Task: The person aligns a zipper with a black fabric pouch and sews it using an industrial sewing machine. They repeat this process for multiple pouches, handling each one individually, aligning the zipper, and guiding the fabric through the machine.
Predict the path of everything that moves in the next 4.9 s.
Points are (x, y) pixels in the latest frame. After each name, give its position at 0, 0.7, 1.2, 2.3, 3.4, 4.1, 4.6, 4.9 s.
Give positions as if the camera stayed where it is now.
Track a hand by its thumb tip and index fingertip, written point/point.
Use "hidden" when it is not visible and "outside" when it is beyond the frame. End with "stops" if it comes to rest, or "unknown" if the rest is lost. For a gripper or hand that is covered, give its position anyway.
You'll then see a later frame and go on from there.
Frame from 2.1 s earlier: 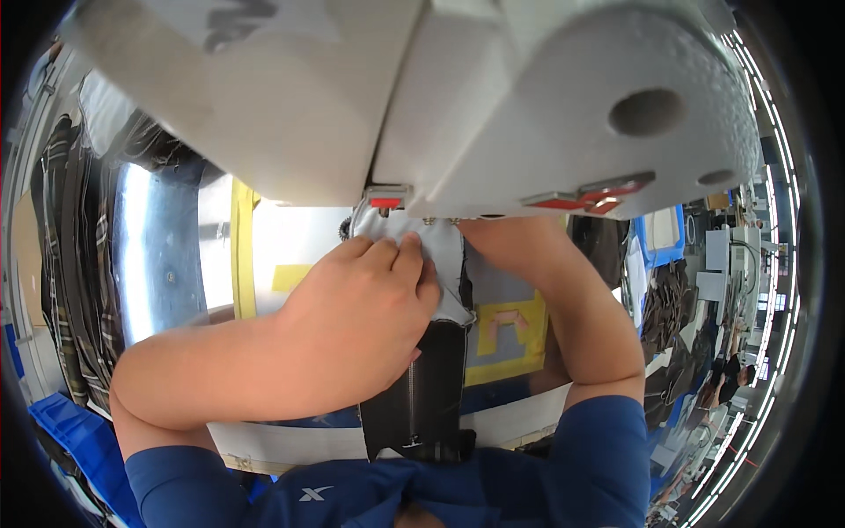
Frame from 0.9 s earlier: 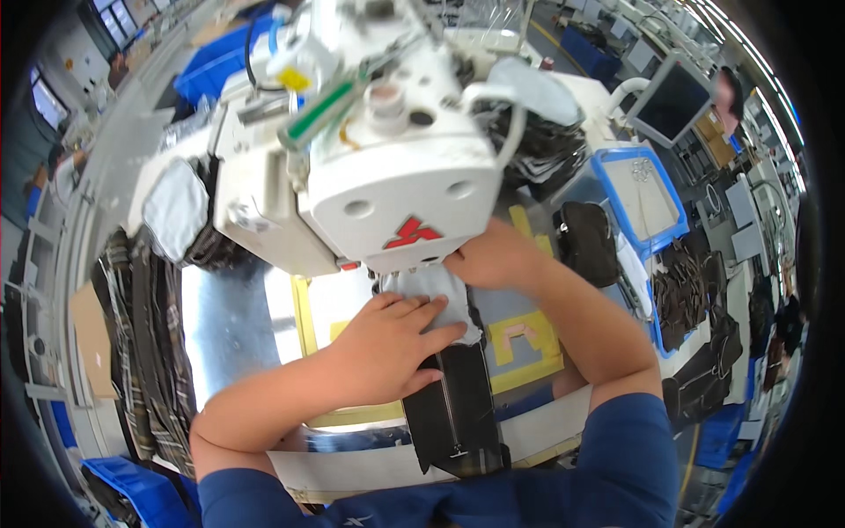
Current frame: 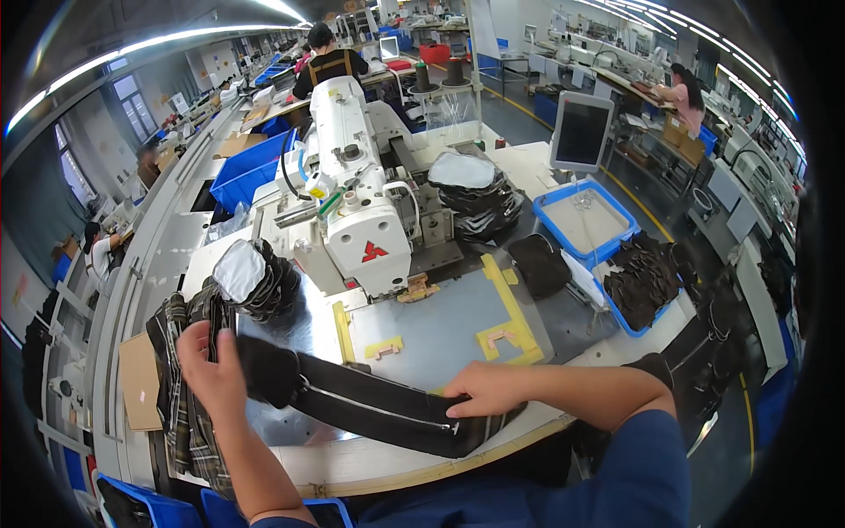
black zippered bag panel with plaid backing: (367, 405) (391, 311) (383, 316) (424, 353) stops
left hand: (228, 334)/(212, 324) (370, 286)/(361, 246) (350, 258)/(354, 241) (424, 366)/(427, 344) (409, 379)/(424, 370) (403, 385)/(418, 380) (405, 385)/(419, 378) (409, 380)/(418, 383)
right hand: (451, 418)/(458, 408) (438, 425)/(403, 375) (433, 445)/(407, 427) (437, 345)/(422, 301) (423, 354)/(412, 326) (417, 358)/(406, 330) stops

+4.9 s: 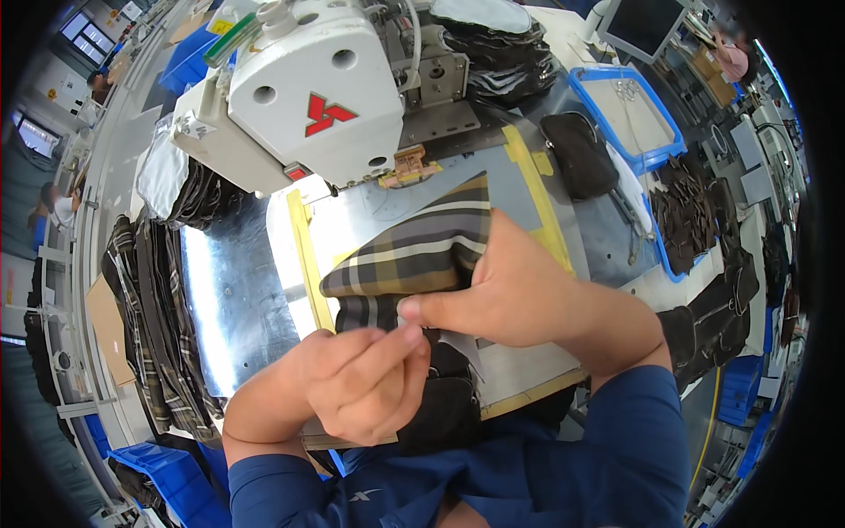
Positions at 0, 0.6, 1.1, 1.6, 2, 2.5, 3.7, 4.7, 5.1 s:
black zippered bag panel with plaid backing: (420, 285) (420, 349) (425, 359) (415, 363) (396, 350) (395, 343) (407, 388) (412, 360) (409, 354)
left hand: (398, 335)/(414, 349) (378, 331)/(390, 342) (394, 346)/(401, 358) (393, 362)/(395, 356) (379, 419)/(359, 362) (368, 368)/(369, 359) (380, 370)/(399, 365) (418, 351)/(419, 309) (411, 329)/(405, 303)
right hand: (411, 308)/(391, 249) (446, 289)/(429, 263) (448, 318)/(426, 304) (436, 345)/(425, 326) (443, 364)/(435, 349) (441, 371)/(433, 359) (439, 393)/(434, 409) (434, 338)/(423, 318) (425, 314)/(425, 293)

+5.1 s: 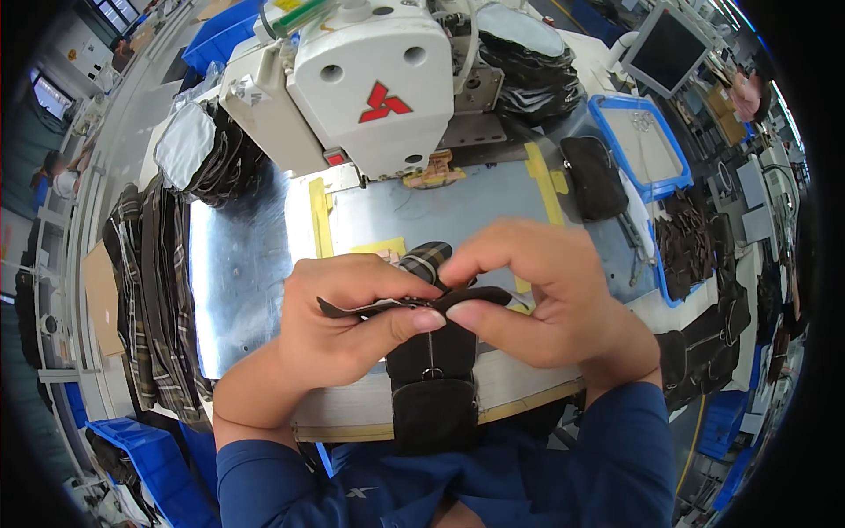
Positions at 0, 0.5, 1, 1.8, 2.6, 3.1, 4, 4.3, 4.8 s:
black zippered bag panel with plaid backing: (432, 346) (430, 346) (437, 349) (434, 328) (456, 304) (456, 287) (455, 297) stops
left hand: (433, 322)/(431, 296) (434, 322)/(438, 297) (432, 312)/(451, 287) (446, 248)/(441, 248) (448, 286)/(437, 212) (451, 295)/(437, 207) (448, 303)/(439, 217) stops
right hand: (452, 307)/(457, 286) (449, 309)/(451, 289) (467, 311)/(460, 296) (453, 223)/(445, 185) (452, 199)/(471, 200) (456, 206)/(474, 208) (449, 282)/(451, 221) stops

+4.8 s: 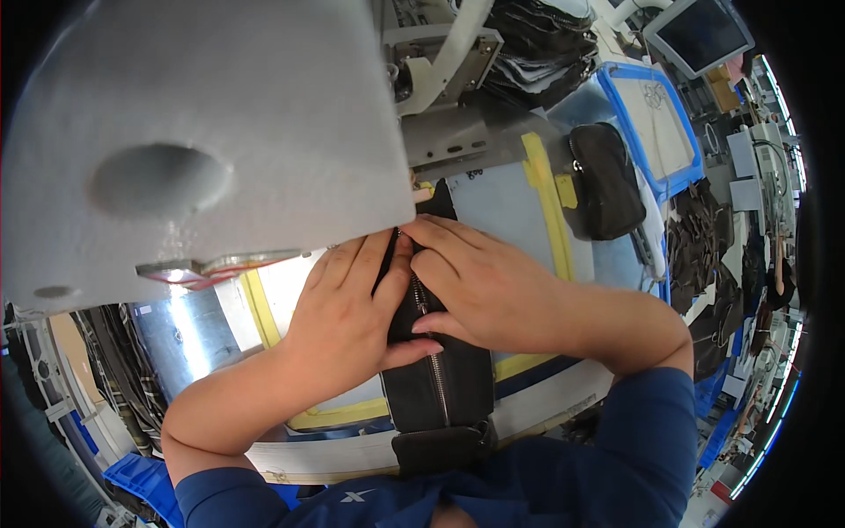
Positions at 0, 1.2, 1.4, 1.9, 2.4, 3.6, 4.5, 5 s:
black zippered bag panel with plaid backing: (436, 356) (427, 345) (439, 346) (435, 337) (439, 338) (432, 340) (407, 350) (397, 353)
small dark fabric tab: hidden hidden (672, 196) (427, 207) hidden (402, 229) (377, 228) (364, 236)
left hand: (424, 345)/(405, 244) (410, 329)/(394, 234) (426, 335)/(406, 236) (431, 345)/(424, 283) unknown
right hand: (424, 325)/(418, 254) (666, 198)/(678, 195) (674, 206)/(681, 199) (443, 218)/(434, 201) (437, 256)/(418, 237) (426, 261)/(416, 244) (417, 234)/(393, 228) (408, 243)/(386, 234)

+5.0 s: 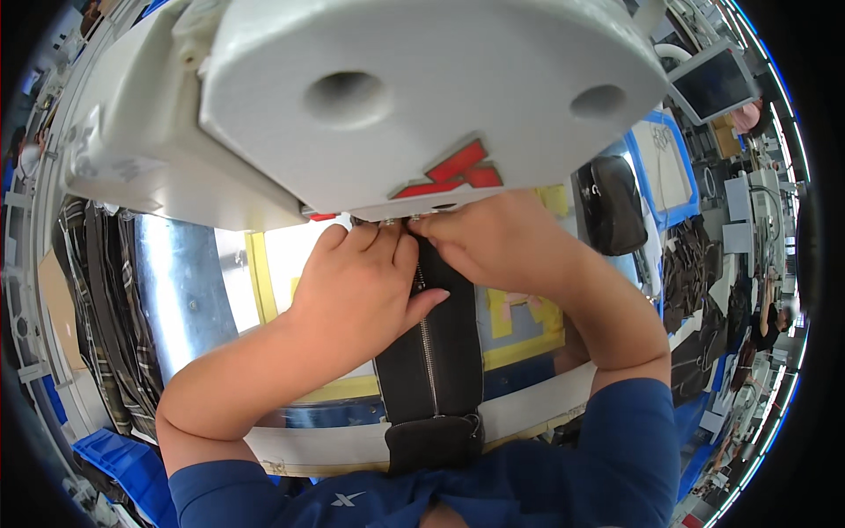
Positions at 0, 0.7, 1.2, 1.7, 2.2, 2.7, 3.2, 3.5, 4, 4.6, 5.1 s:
black zippered bag panel with plaid backing: (428, 341) (431, 340) (445, 336) (445, 322) (457, 331) stops
small dark fabric tab: (408, 227) (410, 227) hidden hidden hidden hidden (449, 229) (445, 226) hidden hidden hidden
small metal ring: hidden hidden hidden hidden hidden (527, 219) (454, 242) (446, 235) hidden hidden hidden
left hand: (428, 298)/(401, 242) (425, 307)/(403, 236) (437, 317)/(428, 237) (437, 316)/(423, 240) (439, 316)/(435, 252) (446, 317)/(449, 258) (448, 322)/(453, 255) (445, 324)/(445, 248) (450, 323)/(448, 240) (452, 320)/(442, 244) (444, 320)/(434, 241)
right hand: (449, 238)/(428, 228) (444, 250)/(422, 232) (463, 254)/(451, 239) (646, 140)/(646, 139) (651, 141)/(653, 141) (526, 229)/(530, 217) (478, 239)/(466, 233) (469, 241)/(458, 228) (472, 220)/(464, 212) (480, 248)/(462, 223) (472, 245)/(459, 222)

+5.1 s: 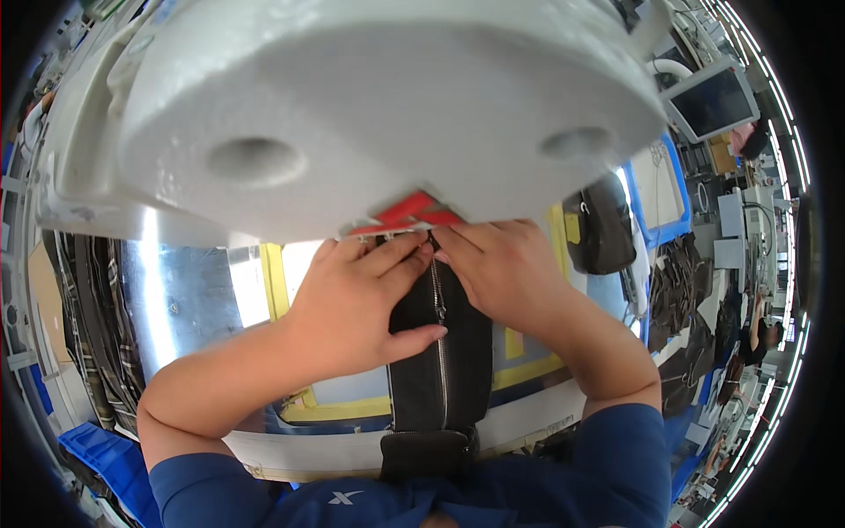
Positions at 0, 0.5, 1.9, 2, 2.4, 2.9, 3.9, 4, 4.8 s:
black zippered bag panel with plaid backing: (442, 346) (420, 344) (408, 350) (407, 352) (408, 349) (410, 356) (409, 360) (408, 360) (407, 345)
left hand: (424, 334)/(418, 253) (414, 301)/(398, 242) (411, 317)/(391, 240) (409, 318)/(387, 240) (419, 352)/(379, 242) (417, 346)/(382, 235) (411, 342)/(384, 239) (410, 341)/(383, 239) (394, 367)/(372, 225)
right hand: (457, 260)/(445, 235) (434, 247)/(422, 225) (409, 297)/(415, 235) (407, 302)/(415, 236) (405, 319)/(414, 234) (405, 310)/(415, 228) (403, 311)/(412, 226) (403, 310)/(412, 226) (539, 169)/(547, 144)

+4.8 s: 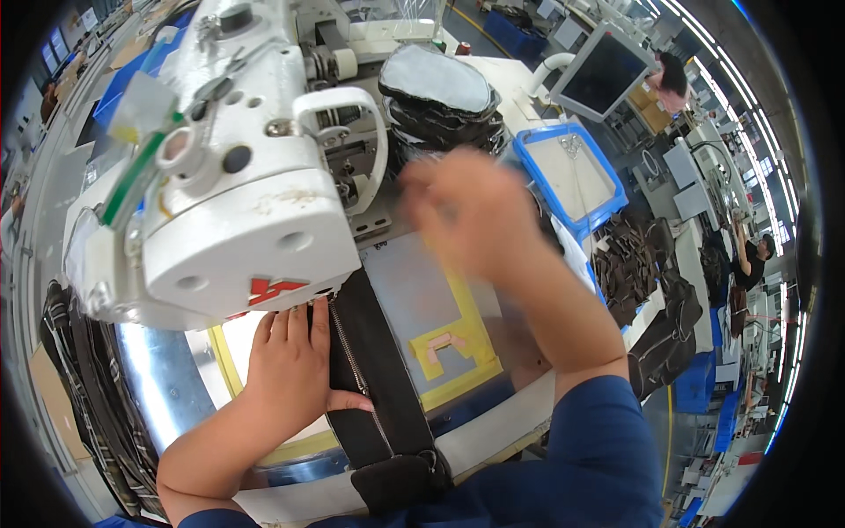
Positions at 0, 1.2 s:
black zippered bag panel with plaid backing: (374, 389) (386, 454)
small pouch with white lining: (436, 79) (360, 401)
left hand: (364, 409)/(312, 297) (330, 358)/(323, 334)
right hand: (420, 215)/(422, 192) (376, 347)/(367, 326)

